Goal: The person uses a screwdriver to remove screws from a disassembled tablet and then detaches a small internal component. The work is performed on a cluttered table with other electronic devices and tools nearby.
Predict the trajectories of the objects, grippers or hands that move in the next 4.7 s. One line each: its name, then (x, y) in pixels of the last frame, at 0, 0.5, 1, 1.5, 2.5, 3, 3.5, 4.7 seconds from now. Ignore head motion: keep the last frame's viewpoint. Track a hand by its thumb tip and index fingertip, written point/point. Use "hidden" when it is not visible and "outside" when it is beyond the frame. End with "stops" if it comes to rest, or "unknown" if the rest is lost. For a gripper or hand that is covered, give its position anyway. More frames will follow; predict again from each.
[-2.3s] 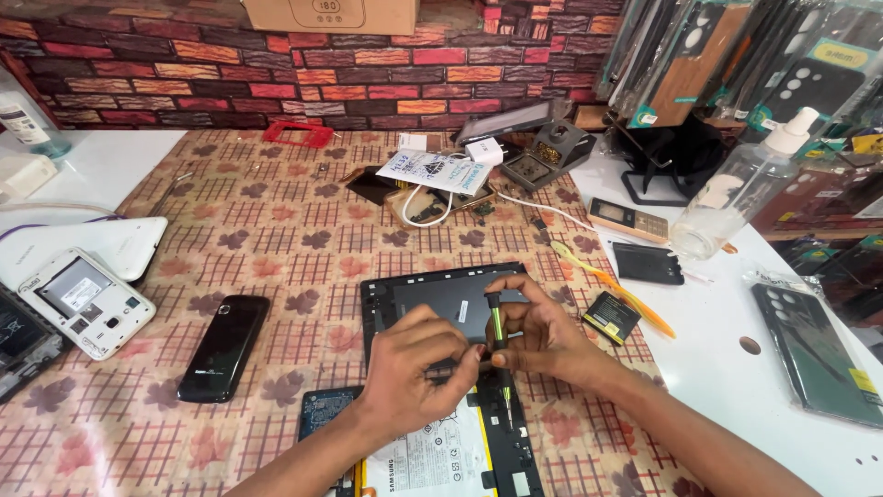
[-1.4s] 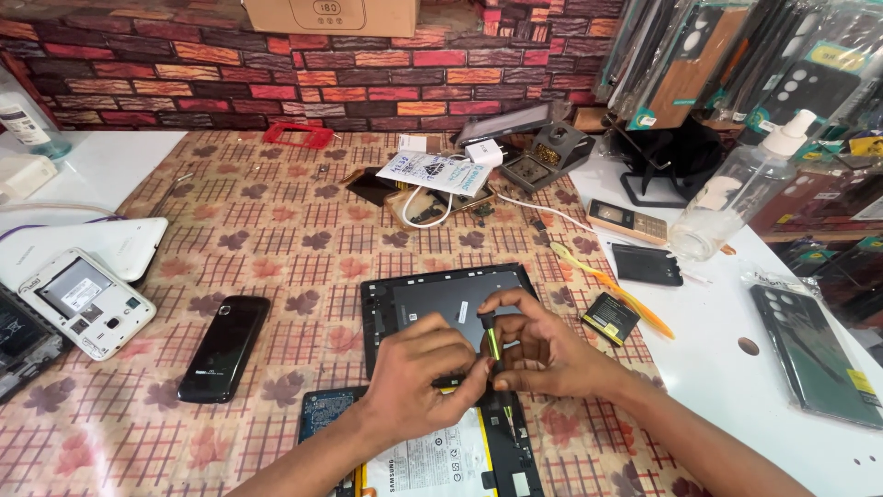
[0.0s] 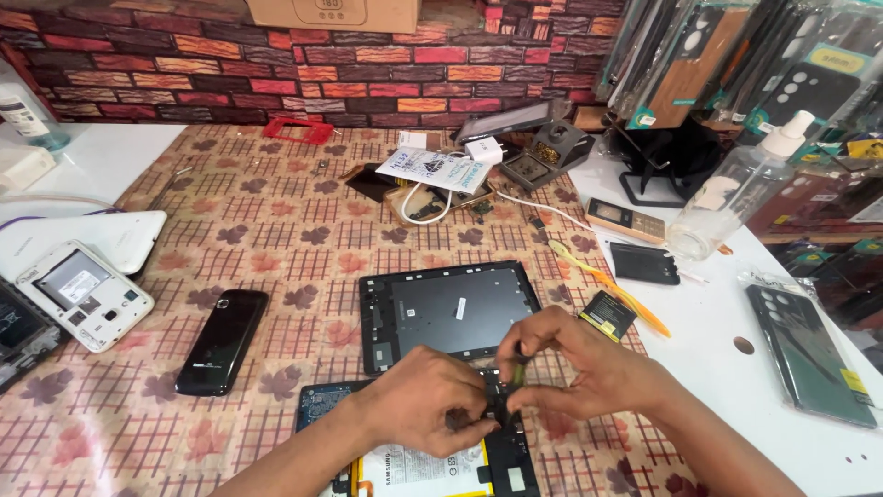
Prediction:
black and green precision screwdriver: (515, 387) (511, 387) (512, 397) (518, 386) (514, 389) (505, 388) (485, 266) (505, 277)
left hand: (484, 430)/(452, 423) (482, 426)/(462, 415) (484, 428)/(467, 413) (484, 427)/(469, 414) (483, 427)/(468, 411) (484, 432)/(463, 415) (489, 488)/(493, 473) (488, 470)/(490, 461)
right hand: (520, 399)/(530, 355) (523, 406)/(525, 361) (526, 416)/(533, 377) (524, 409)/(534, 348) (515, 422)/(532, 364) (515, 410)/(513, 354) (487, 264)/(521, 229) (513, 273)/(533, 236)

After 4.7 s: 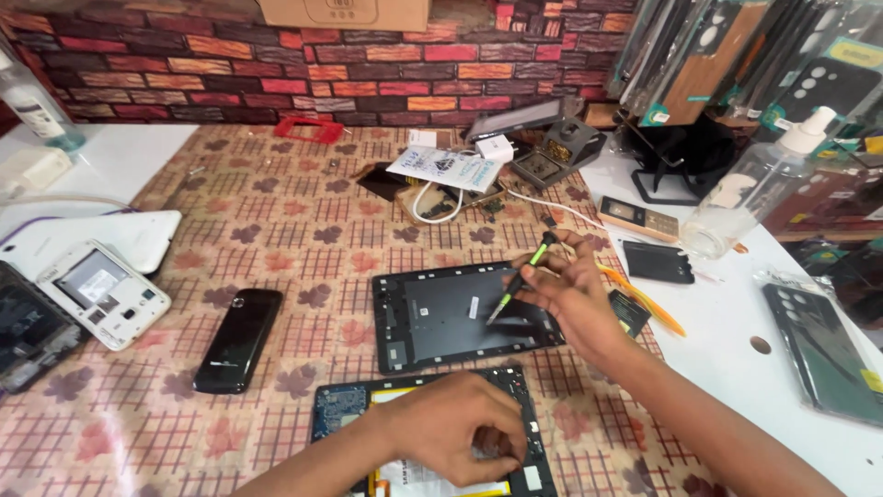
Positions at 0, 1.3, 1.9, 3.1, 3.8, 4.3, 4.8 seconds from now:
black and green precision screwdriver: (520, 277) (500, 411) (502, 410) (518, 369) (520, 373) (519, 440) (518, 446)
left hand: (506, 472)/(508, 463) (479, 426)/(470, 411) (477, 426)/(469, 410) (492, 472)/(499, 453) (491, 472)/(501, 452) (491, 472)/(491, 450) (489, 469)/(498, 452)
right hand: (529, 274)/(548, 237) (504, 424)/(492, 354) (506, 423)/(493, 353) (521, 368)/(528, 302) (525, 372)/(533, 306) (534, 461)/(528, 391) (531, 465)/(523, 399)

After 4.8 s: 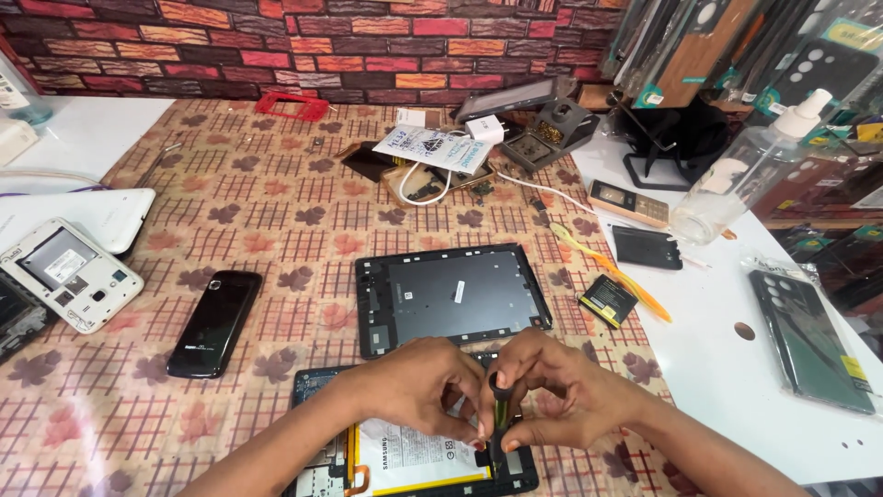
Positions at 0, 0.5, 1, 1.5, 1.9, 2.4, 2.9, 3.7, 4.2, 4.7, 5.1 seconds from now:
black and green precision screwdriver: (499, 425) (512, 446) (520, 465) (519, 433) (518, 446) (510, 446) (457, 246) (457, 255) (513, 380) (500, 393) (500, 396)
left hand: (471, 448)/(481, 431) (470, 443)/(479, 425) (467, 447)/(478, 428) (467, 444)/(483, 428) (471, 449)/(483, 427) (469, 445)/(478, 422) (486, 442)/(486, 430) (480, 455)/(488, 439) (486, 457)/(488, 445) (475, 461)/(477, 448) (474, 466)/(480, 449)
right hand: (513, 443)/(506, 379) (515, 479)/(514, 415) (522, 482)/(525, 436) (500, 476)/(513, 399) (512, 489)/(513, 412) (520, 473)/(526, 418) (471, 247)/(491, 188) (459, 259)/(484, 204) (526, 386)/(490, 313) (514, 404)/(477, 334) (513, 404)/(476, 338)

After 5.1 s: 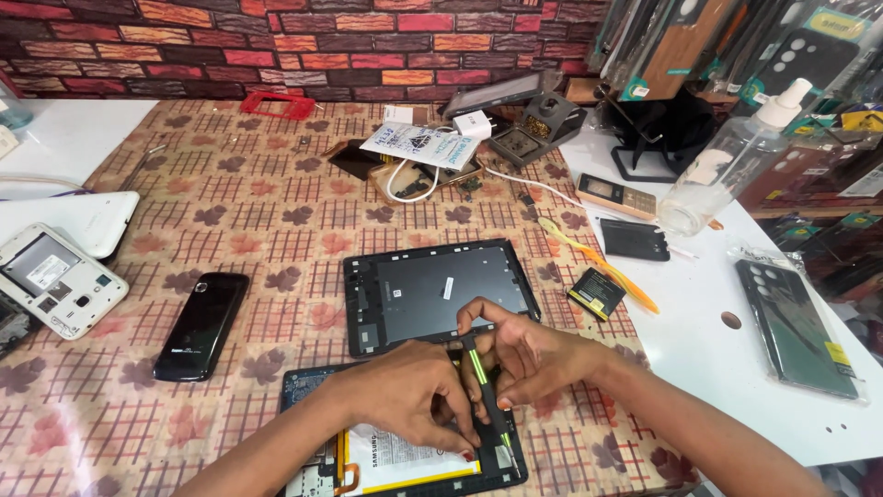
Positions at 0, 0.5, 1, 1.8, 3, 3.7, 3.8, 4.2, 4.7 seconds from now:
black and green precision screwdriver: (487, 392) (488, 392) (488, 392) (489, 394) (514, 377) (500, 412) (499, 413) (500, 419) (523, 446)
left hand: (463, 462)/(469, 445) (463, 463)/(469, 446) (463, 463)/(470, 446) (464, 462)/(470, 447) outside/(510, 485) (478, 488)/(496, 464) (479, 489)/(497, 464) (479, 486)/(469, 457) (476, 484)/(488, 460)
right hand: (500, 399)/(463, 335) (502, 403)/(460, 334) (501, 406)/(462, 336) (502, 405)/(466, 334) (525, 390)/(498, 309) (520, 435)/(487, 370) (520, 437)/(485, 372) (520, 447)/(488, 387) (538, 483)/(541, 445)

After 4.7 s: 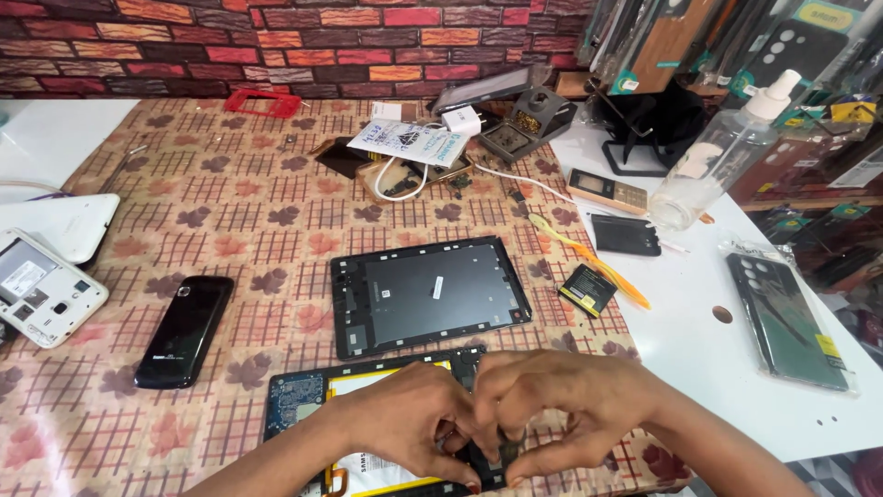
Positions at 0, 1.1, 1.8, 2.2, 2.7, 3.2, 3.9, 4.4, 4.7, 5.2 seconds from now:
black and green precision screwdriver: (508, 446) (500, 438) (501, 435) (485, 301) (478, 299) (474, 304) stops
left hand: (465, 484)/(477, 459) (458, 357)/(451, 354) (446, 352)/(450, 341) (444, 350)/(449, 338) stops
right hand: (523, 483)/(526, 445) (510, 479)/(507, 410) (508, 472)/(505, 404) (484, 307)/(507, 249) (479, 309)/(501, 255) (471, 319)/(490, 260) (470, 331)/(483, 279) (473, 325)/(485, 272) stops

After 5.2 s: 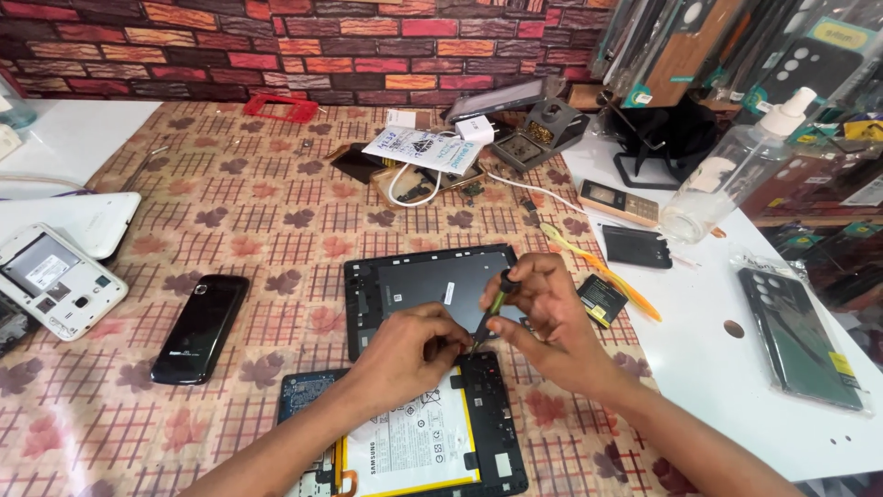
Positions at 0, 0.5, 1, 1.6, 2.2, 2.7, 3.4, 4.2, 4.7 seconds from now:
black and green precision screwdriver: (490, 313) (492, 315) (494, 316) (497, 315) (519, 356) (511, 358) (512, 356) (516, 371) (517, 370)
left hand: (454, 353)/(467, 346) (451, 357)/(467, 352) (456, 361)/(470, 354) (465, 363)/(463, 358) (464, 361)/(458, 353) (423, 343)/(441, 319) (421, 331)/(433, 313) (482, 382)/(489, 374) (484, 397)/(487, 385)
right hand: (493, 331)/(508, 276) (496, 333)/(509, 282) (498, 333)/(512, 288) (511, 319)/(523, 279) (530, 356)/(532, 313) (523, 364)/(522, 323) (523, 363)/(522, 324) (520, 387)/(527, 349) (530, 385)/(531, 346)

